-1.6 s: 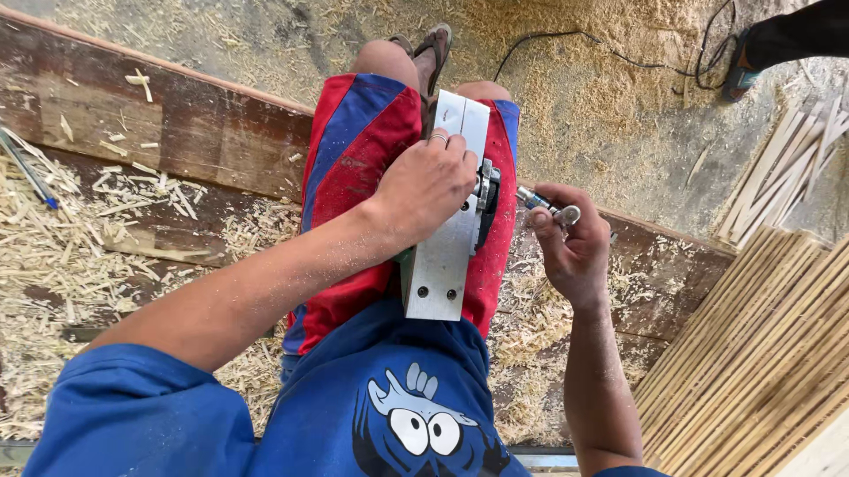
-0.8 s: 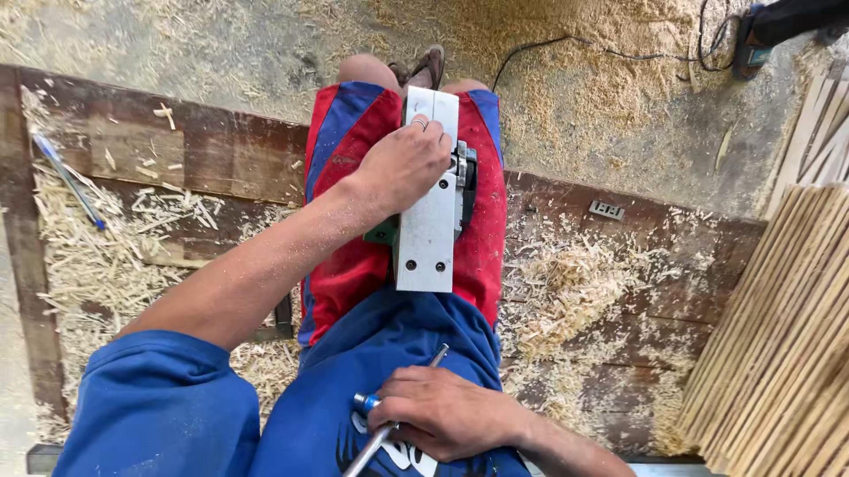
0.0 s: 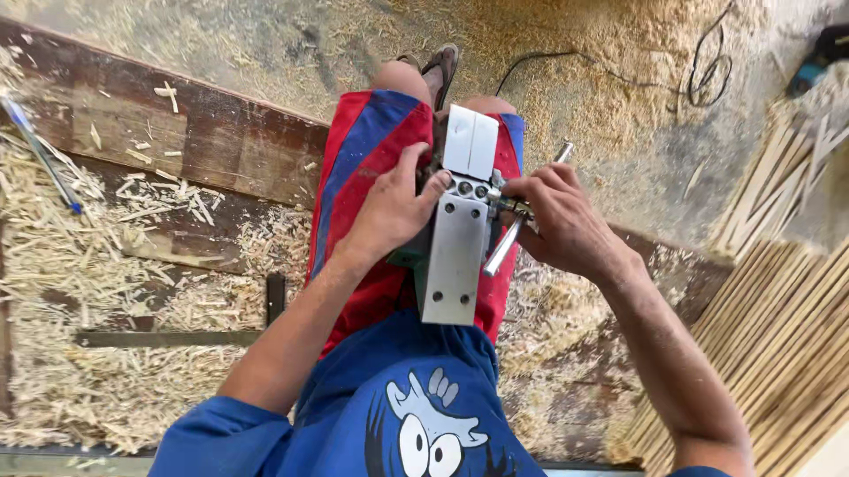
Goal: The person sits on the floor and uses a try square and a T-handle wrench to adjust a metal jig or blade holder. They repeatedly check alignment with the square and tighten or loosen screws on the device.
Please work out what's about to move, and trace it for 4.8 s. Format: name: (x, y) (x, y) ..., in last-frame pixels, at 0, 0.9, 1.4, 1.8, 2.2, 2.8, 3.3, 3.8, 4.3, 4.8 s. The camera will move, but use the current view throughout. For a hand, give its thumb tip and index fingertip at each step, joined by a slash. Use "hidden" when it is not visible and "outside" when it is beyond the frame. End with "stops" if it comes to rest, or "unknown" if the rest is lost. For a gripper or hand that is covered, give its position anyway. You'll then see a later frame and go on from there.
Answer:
green electric planer with silver sole: (458, 219) (440, 194) (448, 205) (448, 208) (448, 215) (449, 212) (451, 216) (451, 221) (456, 225) (451, 214)
chrome T-handle socket wrench: (527, 211) (484, 179) (454, 140) (470, 140) (472, 151) (483, 159) (469, 159) (478, 163) (494, 173) (474, 166)
left hand: (446, 169)/(427, 142) (437, 161)/(422, 127) (469, 176)/(472, 155) (465, 186)/(473, 158) (470, 191)/(477, 163) (467, 192)/(477, 170) (473, 190)/(479, 167) (469, 205)/(469, 169) (473, 205)/(487, 175) (469, 196)/(473, 164)
right hand: (508, 218)/(508, 194) (470, 146)/(470, 174) (468, 169)/(464, 122) (478, 147)/(471, 105) (482, 163)/(491, 131) (500, 119)/(461, 104) (480, 313)/(464, 254) (424, 75)/(420, 72) (451, 312)/(481, 278) (525, 143)/(543, 156)

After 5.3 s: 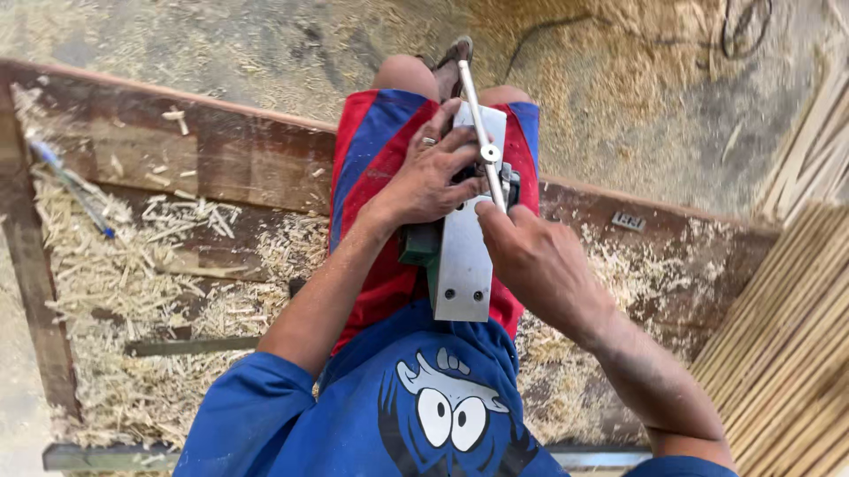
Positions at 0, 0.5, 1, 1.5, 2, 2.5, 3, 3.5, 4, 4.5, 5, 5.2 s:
green electric planer with silver sole: (467, 216) (467, 212) (470, 205) (470, 210) (469, 197) (464, 201) (464, 203) (474, 212) (480, 200) (467, 208) stops
chrome T-handle socket wrench: (488, 154) (494, 160) (490, 147) (480, 131) (490, 165) (489, 161) (479, 143) (530, 182) (555, 254) (573, 257) stops
left hand: (487, 185)/(495, 148) (486, 186)/(490, 158) (490, 184)/(489, 157) (474, 176)/(485, 140) (451, 166)/(457, 110) (453, 172)/(444, 105) (449, 161)/(441, 107) (459, 173)/(444, 128) (445, 272)/(438, 188) (408, 238)/(427, 209) (415, 243)/(432, 206) (416, 241)/(433, 204)
right hand: (491, 229)/(487, 213) (432, 99)/(436, 102) (525, 223)/(540, 180) (482, 150)/(487, 132) (491, 174)/(491, 157) (486, 185)/(475, 162) (457, 149)/(473, 151) (499, 161)/(516, 172) (554, 258)/(565, 242) (513, 189)/(509, 167) (495, 169)/(509, 169) (498, 169)/(510, 168)

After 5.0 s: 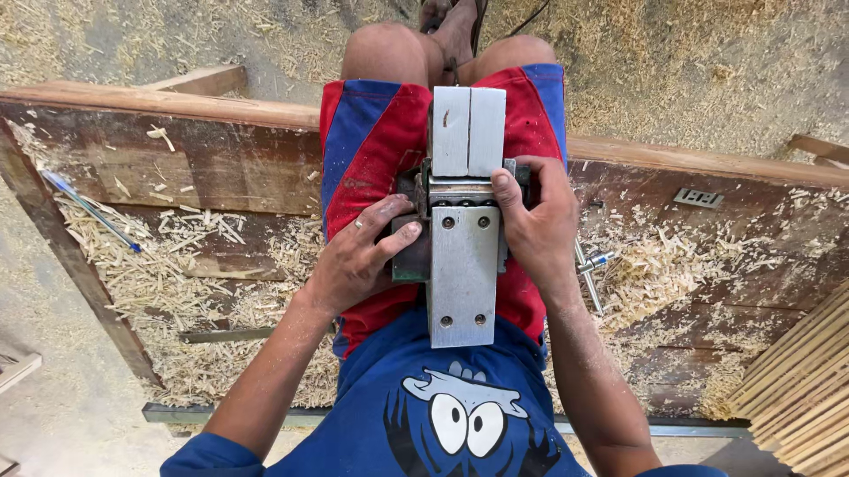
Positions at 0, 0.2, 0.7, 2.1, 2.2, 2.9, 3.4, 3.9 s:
green electric planer with silver sole: (464, 220) (467, 216) (505, 283) (523, 288) (522, 288) (520, 287) (517, 287) (503, 267)
left hand: (406, 258)/(416, 228) (408, 254)/(417, 224) (449, 362)/(445, 271) (480, 372)/(463, 268) (480, 373)/(463, 268) (477, 374)/(463, 268) (475, 373)/(460, 267) (457, 364)/(449, 247)
right hand: (496, 172)/(518, 163) (499, 173)/(520, 162) (562, 241)/(544, 223) (576, 253)/(550, 243) (576, 252)/(549, 242) (573, 252)/(547, 243) (571, 251)/(547, 243) (564, 230)/(548, 212)

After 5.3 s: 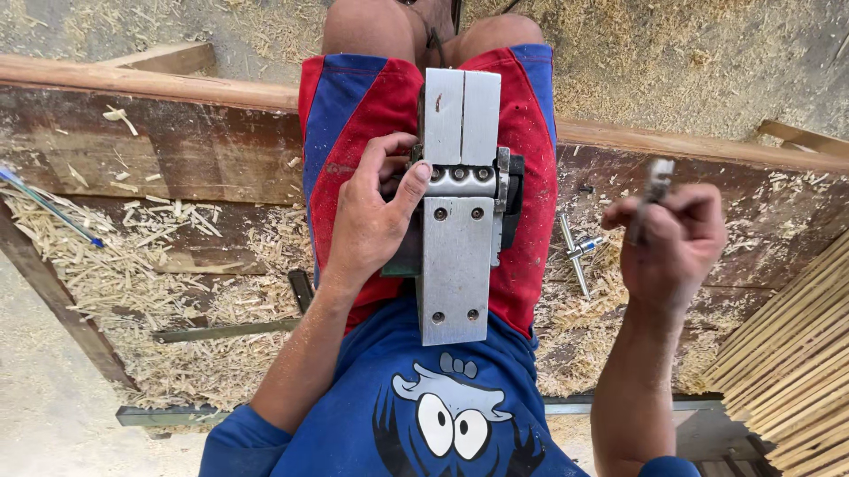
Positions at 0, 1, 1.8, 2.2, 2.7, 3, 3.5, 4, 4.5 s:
green electric planer with silver sole: (458, 212) (459, 199) (453, 185) (445, 173) (451, 188) (449, 192) (452, 188) (444, 171) (445, 162)
small slotted metal planer blade: (657, 183) (551, 169) (444, 159) (434, 156) (506, 166) (544, 171) (542, 165) (441, 166) (428, 159)
left hand: (428, 169)/(412, 140) (430, 177)/(409, 119) (422, 177)/(396, 123) (420, 203)/(404, 159) (417, 205)/(397, 159) (418, 204)/(390, 161) (420, 200)/(405, 164) (418, 199)/(404, 163) (423, 181)/(398, 144)
right hand: (661, 204)/(671, 198) (534, 205)/(538, 187) (485, 167)/(475, 145) (475, 168)/(447, 137) (518, 155)/(523, 143) (507, 181)/(516, 147) (510, 165)/(535, 136) (477, 180)/(457, 141) (464, 180)/(440, 142)

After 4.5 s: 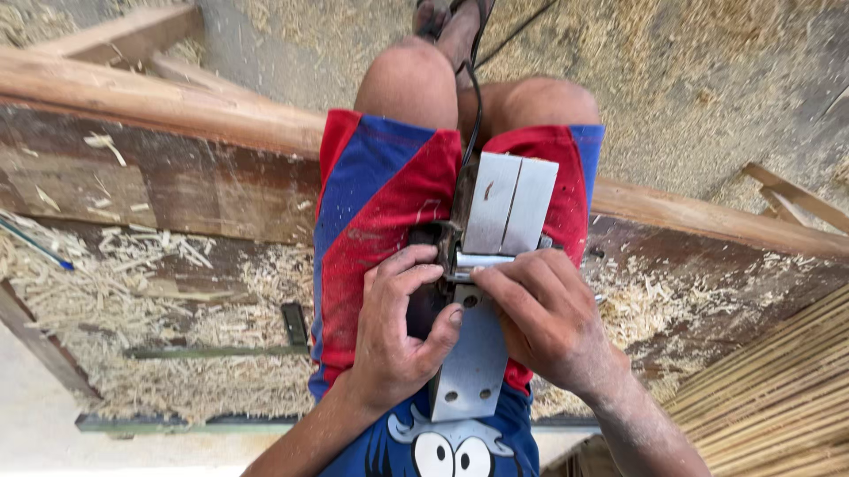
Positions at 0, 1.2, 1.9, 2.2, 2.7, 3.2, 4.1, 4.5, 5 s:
green electric planer with silver sole: (486, 291) (482, 312) (464, 358) (465, 342) (460, 340) (465, 344) (463, 320) (465, 320) (466, 342)
small slotted metal planer blade: (464, 277) (488, 296) (478, 335) (479, 322) (475, 318) (475, 320) (471, 293) (476, 292) hidden
left hand: (460, 307)/(439, 269) (452, 303)/(447, 291) (440, 334)/(438, 326) (443, 327)/(439, 315) (455, 329)/(442, 310) (447, 337)/(439, 323) (439, 292)/(423, 298) (440, 290)/(424, 293) (452, 333)/(435, 324)
right hand: (500, 304)/(485, 276) (533, 288)/(533, 263) (535, 319)/(536, 317) (518, 331)/(525, 317) (504, 321)/(504, 313) (506, 318)/(507, 306) (505, 288)/(513, 288) (506, 295)/(528, 281) (511, 292)/(527, 287)

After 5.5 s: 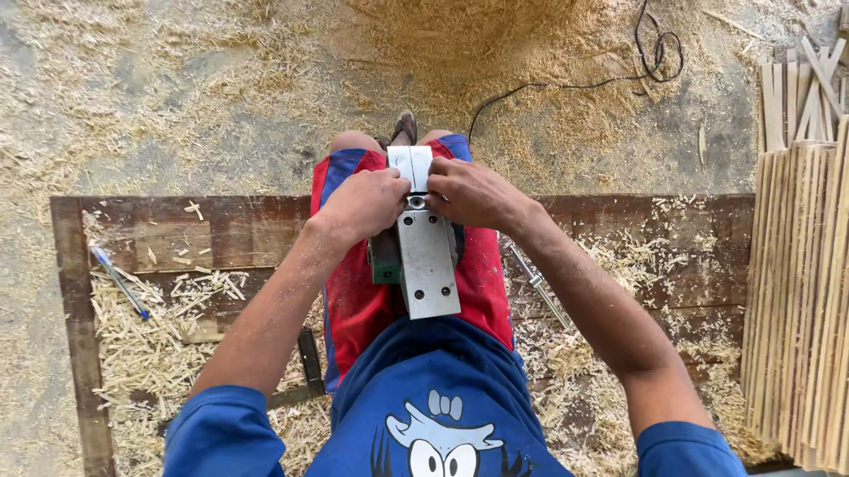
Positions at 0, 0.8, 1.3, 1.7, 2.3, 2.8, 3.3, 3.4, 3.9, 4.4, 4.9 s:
green electric planer with silver sole: (421, 231) (419, 234) (421, 231) (421, 236) (420, 239) (420, 241) (431, 213) stops
right hand: (427, 202)/(428, 192) (429, 205)/(434, 197) (435, 206)/(437, 199) (429, 206)/(438, 195) (430, 209)/(440, 202) (430, 212)/(439, 205) (463, 188)/(464, 177) (463, 192)/(464, 180) (455, 196)/(461, 180) stops

